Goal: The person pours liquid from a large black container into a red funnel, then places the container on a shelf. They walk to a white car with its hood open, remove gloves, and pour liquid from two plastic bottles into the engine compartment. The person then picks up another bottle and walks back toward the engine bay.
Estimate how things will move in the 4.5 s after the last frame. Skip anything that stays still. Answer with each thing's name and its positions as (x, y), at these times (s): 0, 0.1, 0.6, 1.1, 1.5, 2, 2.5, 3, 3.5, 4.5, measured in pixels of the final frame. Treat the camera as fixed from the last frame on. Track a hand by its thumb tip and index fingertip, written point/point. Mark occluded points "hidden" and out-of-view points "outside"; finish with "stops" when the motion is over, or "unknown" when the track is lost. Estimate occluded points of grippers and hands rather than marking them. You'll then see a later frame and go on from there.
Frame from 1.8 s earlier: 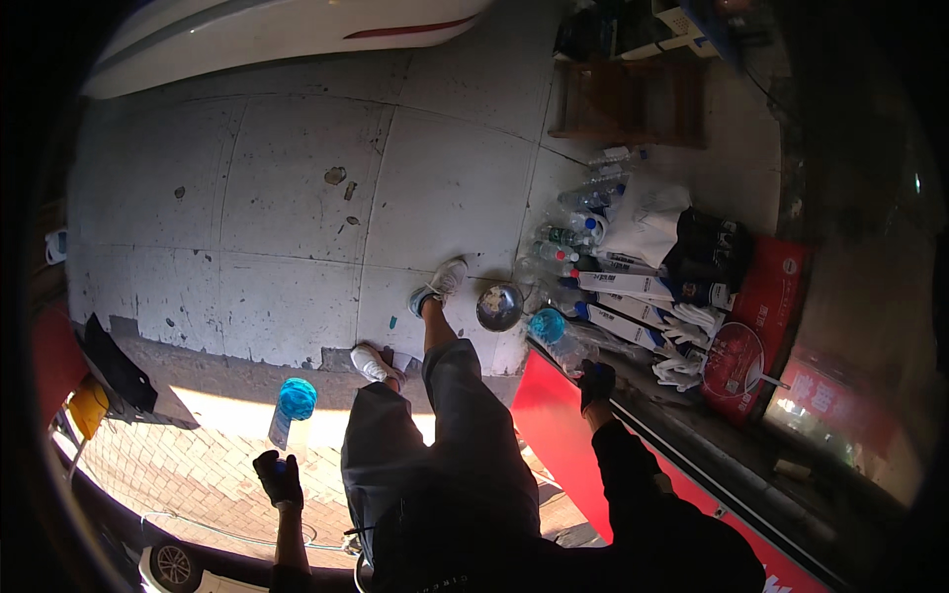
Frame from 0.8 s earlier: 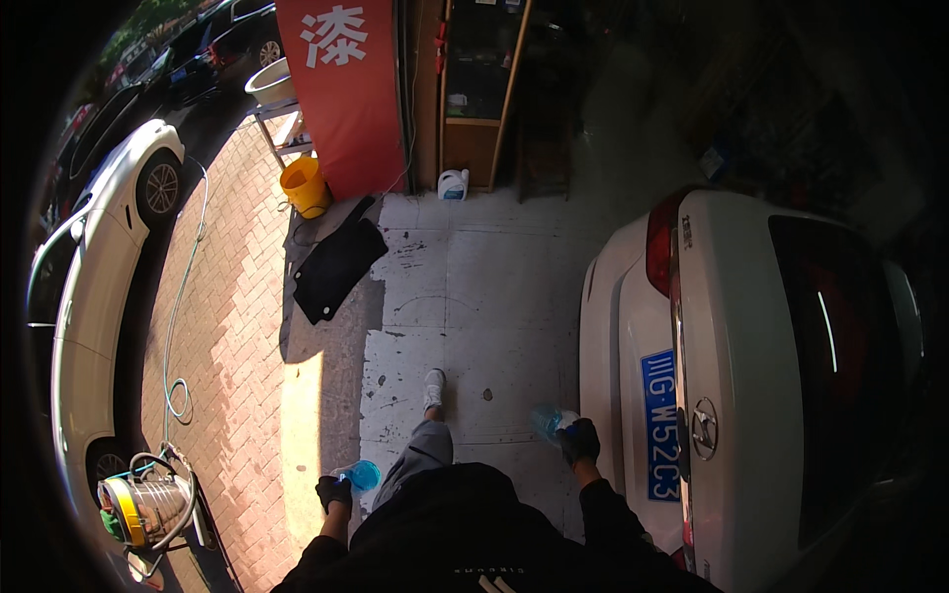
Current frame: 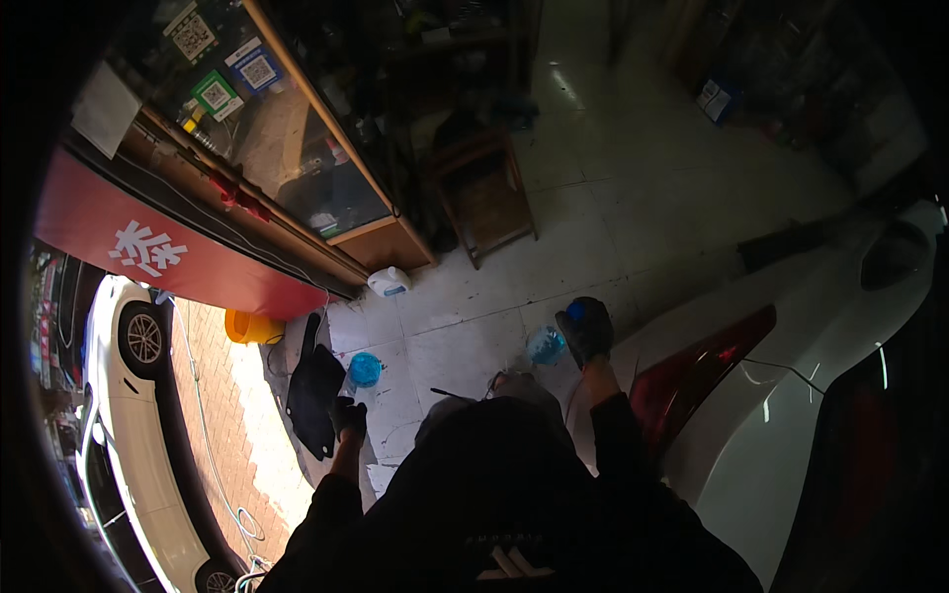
clear plastic washer fluid bottle: (360, 377) (386, 325) (514, 228) (624, 106) (686, 104) (751, 103) (784, 129) (814, 135) (839, 154) (893, 223)
clear plastic washer fluid bottle: (550, 342) (585, 260) (705, 201) (731, 241) (769, 196) (799, 189) (828, 197) (862, 193) (877, 192) (910, 257)
blue bottle cap: (575, 311) (619, 242) (727, 190) (758, 231) (788, 191) (812, 184) (842, 195) (870, 190) (886, 192) (916, 255)
left hand: (363, 412)/(353, 405) (382, 352)/(371, 344) (506, 222)/(501, 225) (622, 109)/(613, 106) (685, 99)/(681, 100) (750, 101)/(746, 100) (785, 128)/(780, 125) (815, 133)/(812, 132) (838, 152)/(837, 150) (892, 220)/(893, 220)
right hand: (561, 319)/(579, 306) (601, 253)/(617, 244) (719, 205)/(725, 206) (746, 226)/(748, 236) (782, 189)/(785, 199) (805, 180)/(809, 189) (837, 191)/(841, 199) (867, 188)/(870, 194) (883, 190)/(885, 195) (915, 255)/(916, 258)

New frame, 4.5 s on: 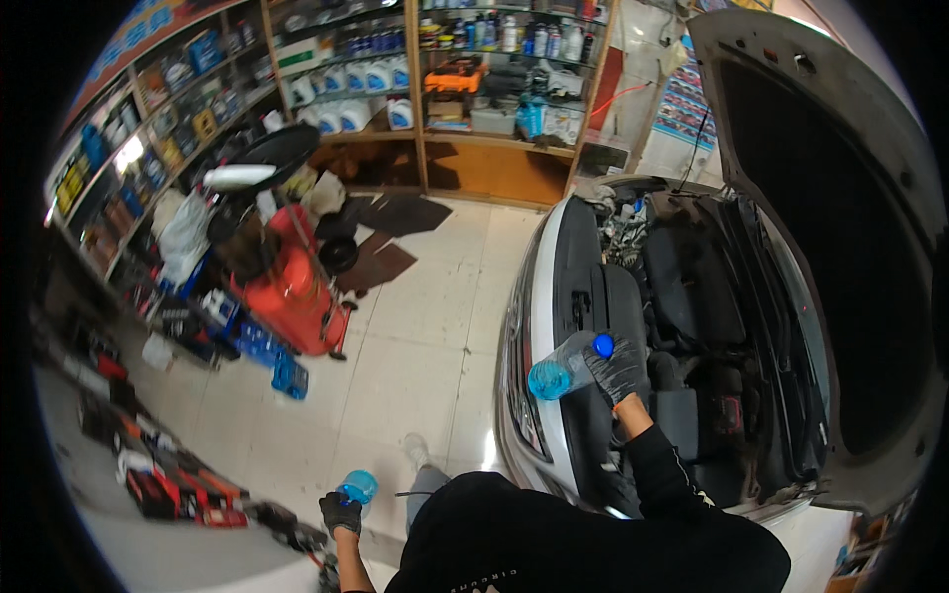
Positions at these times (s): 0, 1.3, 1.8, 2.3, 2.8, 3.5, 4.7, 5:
clear plastic washer fluid bottle: (354, 491) (605, 205) (580, 228) (562, 168) (578, 150) (607, 178) (627, 228) (638, 203)
clear plastic washer fluid bottle: (566, 366) (582, 246) (597, 222) stops
blue bottle cap: hidden hidden hidden hidden (587, 144) (621, 168) (603, 216) (601, 211)
blue bottle cap: (603, 345) (589, 219) (608, 197) stops
left hand: (354, 505)/(344, 499) (596, 220)/(611, 222) (566, 206)/(570, 212) (573, 160)/(581, 167) (582, 141)/(591, 147) (621, 166)/(624, 172) (618, 216)/(610, 225) (616, 212)/(608, 217)
right hand: (584, 351)/(600, 338) (563, 241)/(599, 249) (546, 254)/(560, 270) (549, 214)/(556, 217) (571, 191)/(575, 196) (594, 219)/(596, 225) (633, 237)/(640, 255) (638, 210)/(653, 226)

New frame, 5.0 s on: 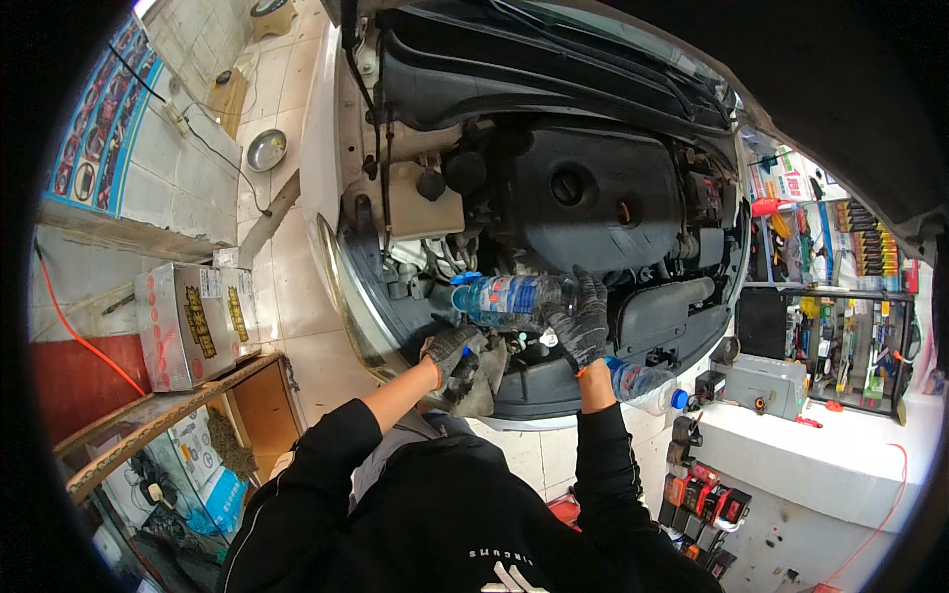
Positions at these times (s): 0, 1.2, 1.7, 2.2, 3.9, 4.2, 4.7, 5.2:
clear plastic washer fluid bottle: (512, 299) (498, 356) (515, 400) (639, 378) (672, 351) stops
clear plastic washer fluid bottle: (644, 385) (644, 385) (644, 385) (644, 385) (534, 382) (503, 382) (504, 391) (546, 327)
blue bottle cap: (466, 351) (415, 335) (466, 320) (537, 298) (643, 363) stops
blue bottle cap: (679, 399) (679, 399) (679, 399) (679, 399) hidden (444, 377) (443, 385) (497, 359)
left hand: (470, 324)/(477, 334) (424, 329)/(431, 318) (442, 374)/(463, 359) (580, 318)/(584, 306) (488, 357)/(487, 335) (445, 377)/(439, 344) (439, 395)/(451, 364) (494, 343)/(499, 329)
right hand: (547, 304)/(574, 273) (548, 386)/(538, 373) (537, 431)/(557, 406) (583, 420)/(570, 408) (556, 376)/(541, 361) (533, 367)/(511, 351) (546, 370)/(513, 359) (598, 325)/(575, 313)

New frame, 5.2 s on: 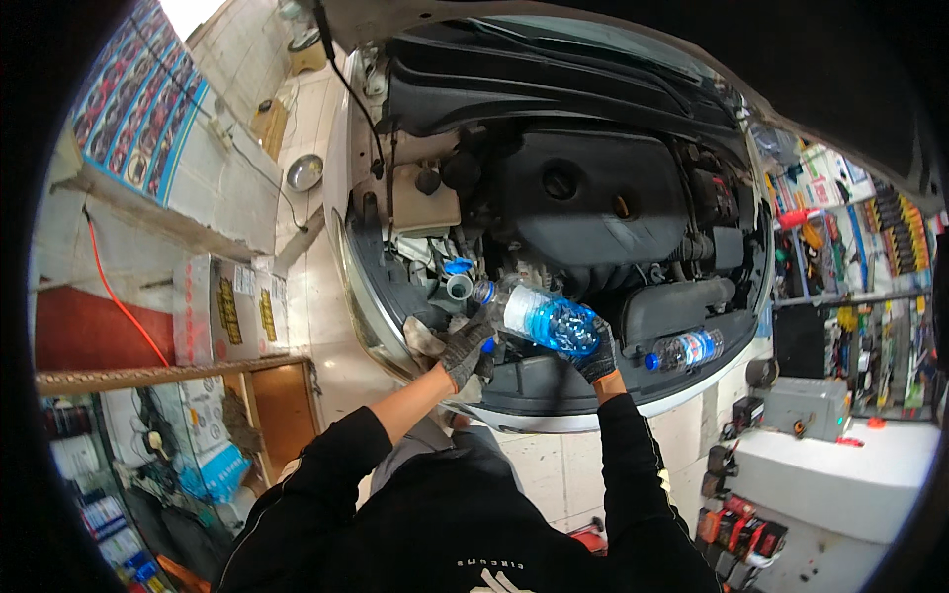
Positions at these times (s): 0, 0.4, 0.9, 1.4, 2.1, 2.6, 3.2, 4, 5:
clear plastic washer fluid bottle: (541, 317) (543, 306) (534, 303) stops
left hand: (486, 329)/(493, 318) (497, 305)/(505, 310) (487, 308)/(498, 317) (491, 308)/(502, 316) (489, 307)/(496, 319) (492, 311)/(494, 323) (488, 308)/(496, 321) (483, 312)/(492, 319) (477, 322)/(491, 332)
right hand: (597, 317)/(576, 308) (572, 320)/(568, 303) (570, 305)/(560, 300) (573, 306)/(561, 300) (561, 309)/(557, 305) (556, 320)/(561, 315) (562, 315)/(563, 309) (568, 311)/(564, 306) (589, 296)/(588, 290)

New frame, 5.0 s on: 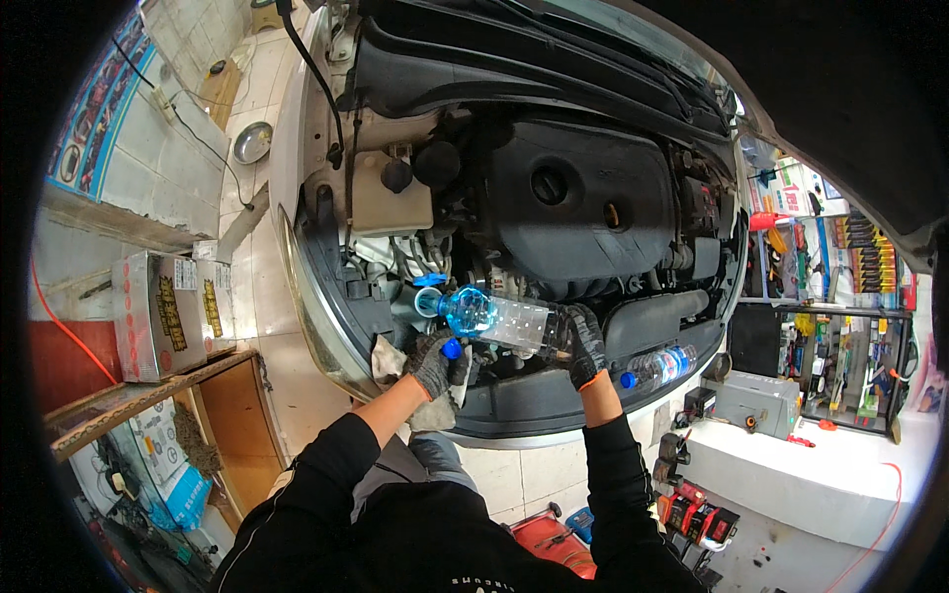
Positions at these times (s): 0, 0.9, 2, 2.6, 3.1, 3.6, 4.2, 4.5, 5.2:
clear plastic washer fluid bottle: (660, 366) (660, 366) (660, 366) (660, 366) (660, 366) (660, 366) (633, 328) (725, 349) (779, 376)
clear plastic washer fluid bottle: (504, 320) (496, 329) (502, 393) (518, 456) (597, 477) (641, 496) (706, 464) (730, 444) (773, 392)
blue bottle cap: (627, 380) (627, 380) (627, 380) (627, 380) (627, 380) (627, 380) (590, 331) (736, 315) hidden
blue bottle cap: (451, 350) (442, 355) (425, 372) (465, 445) (571, 454) (648, 489) (709, 461) (732, 441) (778, 398)
left hand: (444, 332)/(459, 343) (434, 341)/(443, 332) (425, 379)/(430, 362) (460, 455)/(482, 431) (567, 467)/(587, 446) (635, 493)/(645, 478) (602, 335)/(597, 319) (739, 325)/(732, 313) (780, 343)/(776, 349)
right hand: (571, 313)/(568, 304) (511, 358)/(554, 320) (544, 408)/(544, 388) (573, 445)/(551, 445) (596, 475)/(614, 468) (644, 494)/(661, 482) (704, 460)/(714, 458) (729, 439)/(736, 438) (777, 392)/(780, 396)

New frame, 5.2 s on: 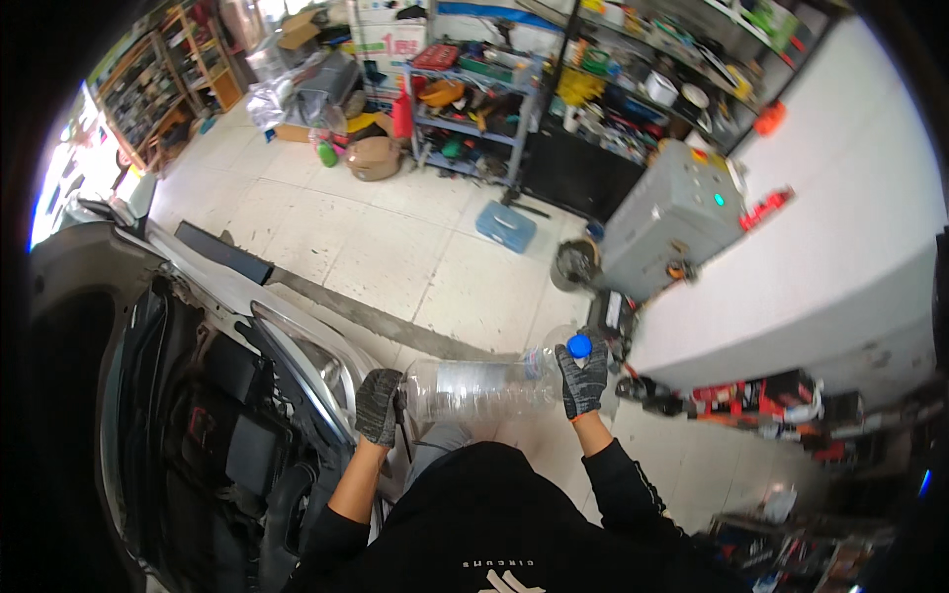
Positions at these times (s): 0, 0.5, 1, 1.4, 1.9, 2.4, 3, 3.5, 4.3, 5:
clear plastic washer fluid bottle: (477, 388) (433, 219) (312, 124) (235, 142) (185, 134) (157, 144) (133, 152) (116, 160) (92, 186) hidden
clear plastic washer fluid bottle: (549, 363) (458, 186) (385, 95) (245, 115) (197, 121) (160, 128) (133, 141) (116, 159) (90, 188) (73, 232)
blue bottle cap: (580, 345) (498, 165) (393, 80) (243, 115) (196, 121) (159, 129) (133, 145) (115, 163) (90, 191) (73, 232)
left hand: (388, 378)/(401, 386) (372, 208)/(378, 218) (296, 132)/(291, 137) (245, 120)/(240, 120) (200, 116)/(194, 125) (161, 127)/(158, 134) (133, 144)/(131, 148) (117, 160)/(114, 164) (92, 188)/(89, 192) (74, 228)/(73, 234)
right hand: (558, 349)/(582, 332) (482, 168)/(493, 160) (384, 90)/(388, 82) (244, 118)/(237, 113) (195, 123)/(196, 119) (158, 131)/(157, 129) (175, 117)/(179, 116) (162, 140)/(164, 139) (121, 164)/(122, 164) (109, 200)/(111, 199)

